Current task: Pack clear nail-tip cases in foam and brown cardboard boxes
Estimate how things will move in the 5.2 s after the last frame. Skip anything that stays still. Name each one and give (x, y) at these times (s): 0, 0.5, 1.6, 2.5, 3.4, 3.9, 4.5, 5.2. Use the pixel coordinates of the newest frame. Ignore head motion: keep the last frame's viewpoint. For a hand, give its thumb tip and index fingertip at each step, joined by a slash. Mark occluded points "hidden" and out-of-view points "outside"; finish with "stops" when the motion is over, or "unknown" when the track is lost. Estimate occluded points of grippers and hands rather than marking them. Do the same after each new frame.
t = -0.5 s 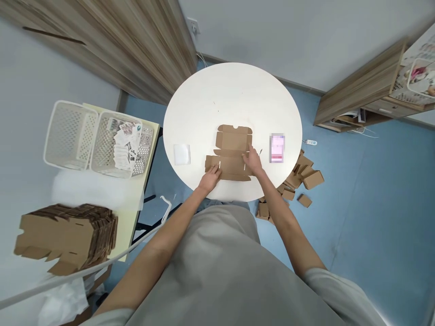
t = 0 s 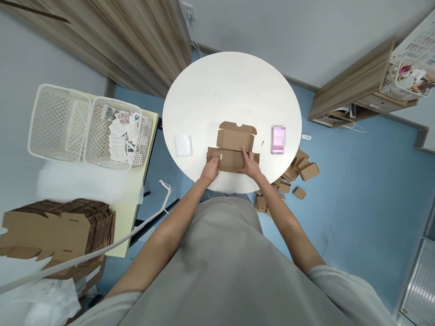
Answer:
white foam-wrapped nail-tip case: (184, 146) (184, 146) (184, 146) (184, 146) (184, 146) (183, 146) (196, 145) (210, 155)
left hand: (216, 168)/(221, 160) (217, 161)/(220, 155) (220, 160)/(220, 159) (220, 160)/(221, 159) (221, 161)/(222, 161) (182, 148)/(170, 147) (195, 147)/(186, 145) (208, 161)/(203, 157)
right hand: (234, 171)/(242, 146) (237, 168)/(242, 146) (235, 170)/(240, 147) (250, 164)/(250, 165) (248, 163)/(247, 164) (248, 164)/(250, 169) (249, 167)/(249, 171) (242, 164)/(243, 156)

